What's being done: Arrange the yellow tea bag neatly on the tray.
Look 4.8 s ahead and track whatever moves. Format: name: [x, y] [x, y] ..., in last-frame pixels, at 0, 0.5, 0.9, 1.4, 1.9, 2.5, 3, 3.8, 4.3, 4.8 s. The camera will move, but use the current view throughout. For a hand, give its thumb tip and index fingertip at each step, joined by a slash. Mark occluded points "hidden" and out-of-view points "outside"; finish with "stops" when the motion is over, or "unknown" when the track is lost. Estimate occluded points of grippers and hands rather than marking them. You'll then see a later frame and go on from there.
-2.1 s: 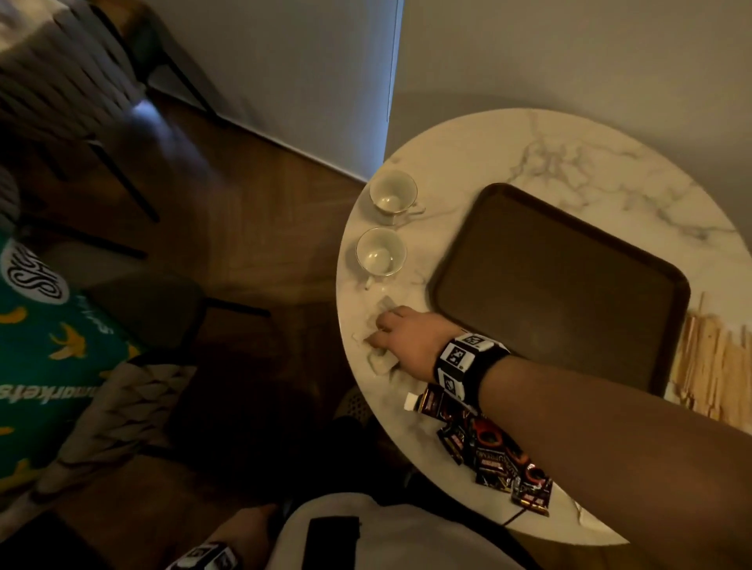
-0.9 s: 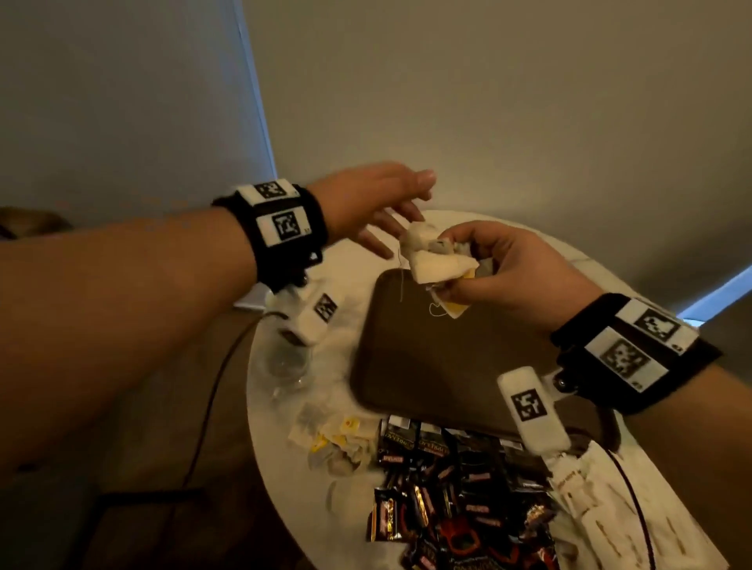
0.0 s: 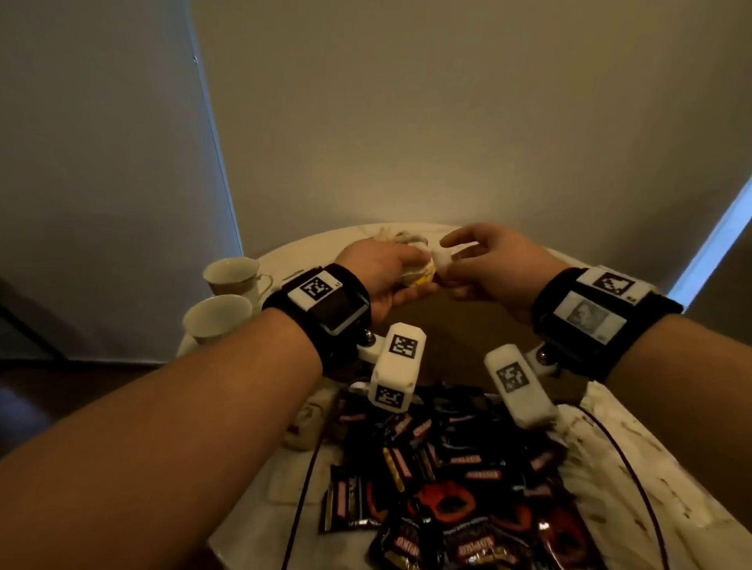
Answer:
bunch of tea bags: [414, 259] [402, 240] [398, 265] [372, 235] [346, 221] [328, 212] [327, 219] [310, 215] [315, 231] [320, 246]
white tea bag: hidden hidden hidden hidden [393, 187] [388, 224] [385, 220] [360, 255] [357, 266] [348, 267]
left hand: [423, 258]/[421, 250] [412, 234]/[413, 233] [394, 224]/[426, 244] [381, 208]/[405, 213] [346, 189]/[353, 206] [362, 222]/[347, 204] [367, 204]/[359, 210] [333, 235]/[328, 227] unknown
right hand: [440, 274]/[440, 247] [445, 239]/[445, 231] [410, 274]/[412, 269] [376, 242]/[377, 224] [402, 210]/[394, 174] [390, 213]/[395, 213] [383, 199]/[383, 197] [369, 264]/[371, 252] [364, 267]/[365, 262] [365, 269]/[357, 265]

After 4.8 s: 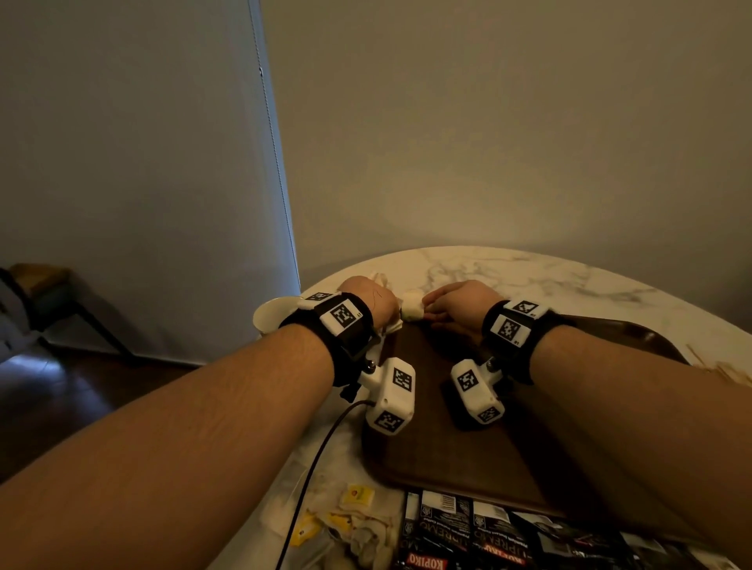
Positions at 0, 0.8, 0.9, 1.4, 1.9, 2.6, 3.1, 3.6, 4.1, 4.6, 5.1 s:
bunch of tea bags: [383, 286] [379, 278] [382, 267] [375, 256] [356, 246] [372, 262] [376, 267] [381, 266] [416, 285] [396, 261] [394, 249]
yellow-tagged tea bag: hidden [457, 289] [448, 287] [419, 263] [414, 263] [416, 312] [411, 318] stops
yellow-tagged tea bag: hidden hidden hidden hidden hidden hidden hidden hidden [445, 262] [467, 266] [456, 264]
left hand: [397, 306]/[387, 302] [418, 291]/[410, 280] [417, 282]/[408, 271] [412, 261]/[404, 255] [401, 237]/[386, 244] [376, 291]/[387, 288] [381, 290]/[388, 291] [394, 283]/[403, 284] [445, 280]/[449, 270] [443, 248]/[437, 257] [440, 243]/[432, 256]
right hand: [433, 312]/[424, 308] [464, 266]/[471, 271] [458, 268]/[468, 275] [424, 265]/[424, 247] [424, 256]/[425, 250] [424, 315]/[431, 313] [427, 312]/[431, 314] [432, 296]/[430, 294] [454, 273]/[460, 268] [469, 267]/[467, 267] [456, 263]/[460, 267]

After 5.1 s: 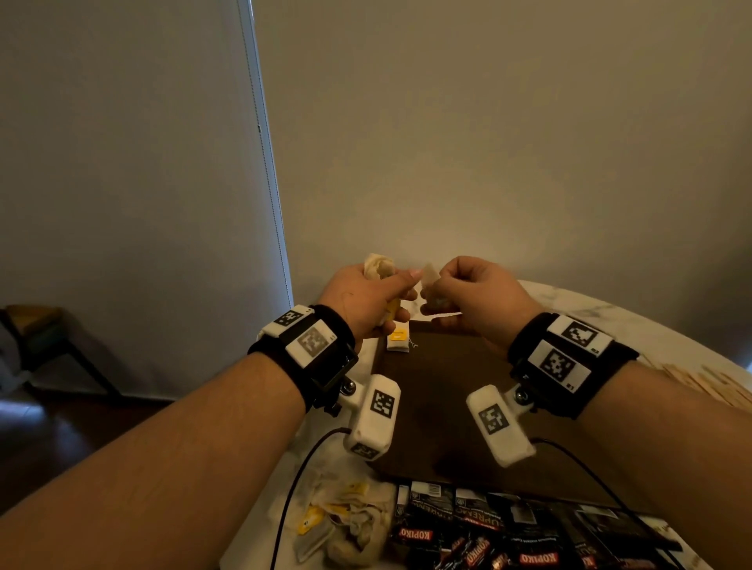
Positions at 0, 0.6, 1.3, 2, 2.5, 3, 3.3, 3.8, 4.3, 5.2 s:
bunch of tea bags: [380, 274] [366, 277] [371, 292] [379, 296] [385, 299] [402, 349] [395, 352] [376, 280] [380, 292] [373, 295]
yellow-tagged tea bag: [429, 283] [397, 294] [394, 340] stops
white tea bag: hidden hidden hidden hidden hidden [408, 320] [430, 281] [417, 323] [410, 401] [394, 313]
left hand: [417, 267]/[412, 278] [390, 275]/[389, 279] [374, 308]/[384, 314] unknown
right hand: [431, 284]/[434, 287] [410, 301]/[408, 290] [401, 348]/[404, 347] [414, 337]/[411, 334] [418, 300]/[411, 297] [417, 309]/[415, 311] [444, 259]/[441, 260] [421, 289]/[424, 268] [415, 394]/[402, 384] [401, 322]/[405, 309]

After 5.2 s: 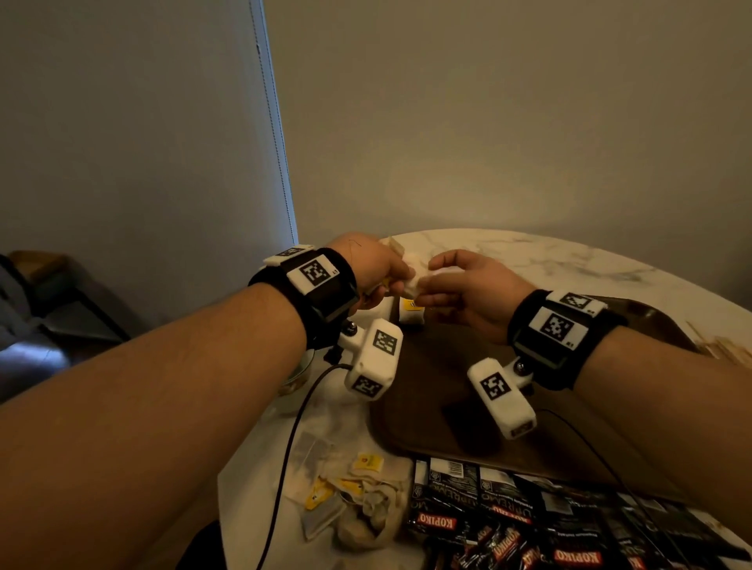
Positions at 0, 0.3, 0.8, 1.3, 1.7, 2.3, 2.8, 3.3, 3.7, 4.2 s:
bunch of tea bags: [391, 250] [393, 260] [404, 280] [417, 304] [397, 318] [385, 278] [362, 295] hidden hidden hidden
white tea bag: [415, 271] [412, 301] [412, 320] stops
white tea bag: hidden hidden hidden [430, 265] [445, 252] [430, 287] [424, 279] [415, 266] [412, 310] [404, 337]
left hand: [407, 275]/[403, 270] [398, 279]/[398, 277] [402, 289]/[400, 294] [425, 303]/[444, 285] [432, 287]/[432, 283] [422, 283]/[416, 287] [385, 257]/[390, 263] [402, 256]/[402, 257] [395, 286]/[400, 282] [405, 320]/[400, 318]
right hand: [422, 282]/[427, 267] [425, 319]/[435, 300] [420, 328]/[422, 322] [445, 268]/[433, 255] [469, 259]/[465, 256] [442, 258]/[437, 262] [438, 247]/[437, 238] [424, 272]/[425, 259] [429, 324]/[430, 317] [422, 343]/[420, 343]

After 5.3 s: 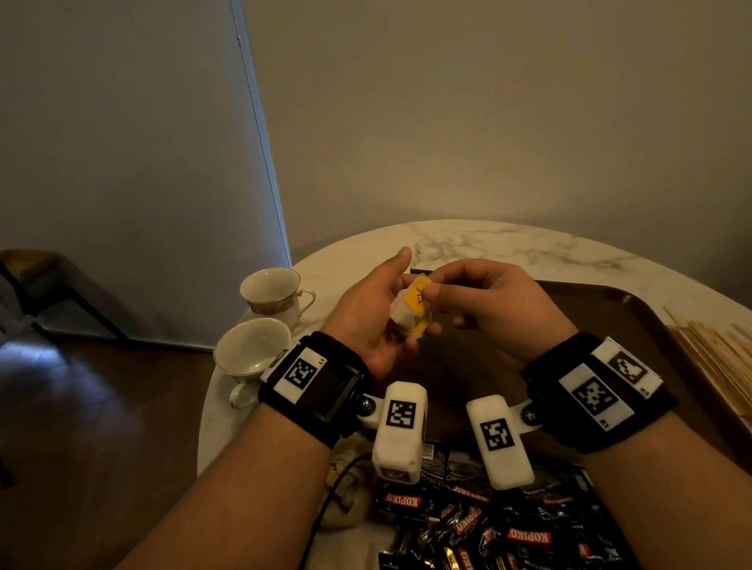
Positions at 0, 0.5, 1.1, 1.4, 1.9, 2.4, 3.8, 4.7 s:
bunch of tea bags: [405, 313] [399, 320] hidden hidden hidden [351, 295] hidden hidden
yellow-tagged tea bag: [416, 296] [424, 278] [409, 280] [402, 279] [385, 332] [381, 334] [384, 328] [384, 328]
white tea bag: hidden hidden hidden hidden hidden hidden [405, 290] [386, 348]
left hand: [406, 249]/[440, 284] [419, 283]/[421, 284] [410, 280]/[406, 278] [402, 279]/[398, 275] [346, 309]/[366, 277] [350, 314]/[375, 288] [394, 284]/[395, 293] [352, 309]/[373, 286]
right hand: [429, 288]/[426, 285] [439, 277]/[433, 273] [434, 288]/[433, 275] [418, 288]/[423, 273] [396, 335]/[400, 329] [407, 327]/[401, 327] [417, 302]/[419, 281] [416, 340]/[402, 339]

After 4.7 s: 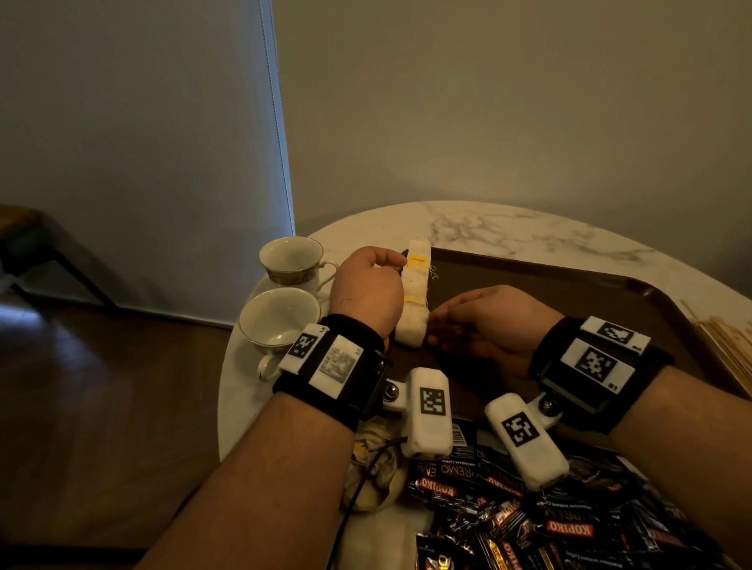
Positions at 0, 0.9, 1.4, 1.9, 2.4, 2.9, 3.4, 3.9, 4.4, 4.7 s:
yellow-tagged tea bag: hidden [441, 240] [439, 243] [424, 325] [409, 339] [405, 340] [404, 339] [404, 330] hidden hidden
left hand: [381, 284]/[407, 261] [427, 239]/[443, 200] [428, 227]/[429, 230] [408, 250]/[408, 252] [421, 266]/[416, 273] [436, 273]/[420, 282] [450, 271]/[421, 274] [432, 240]/[425, 249] [424, 228]/[422, 238] [426, 212]/[430, 221]
right hand: [445, 320]/[430, 318] [459, 238]/[458, 238] [449, 215]/[450, 217] [440, 330]/[445, 319] [430, 338]/[425, 336] [441, 332]/[430, 330] [441, 320]/[428, 323] [449, 280]/[440, 284] [449, 240]/[444, 242] [424, 245]/[423, 239]

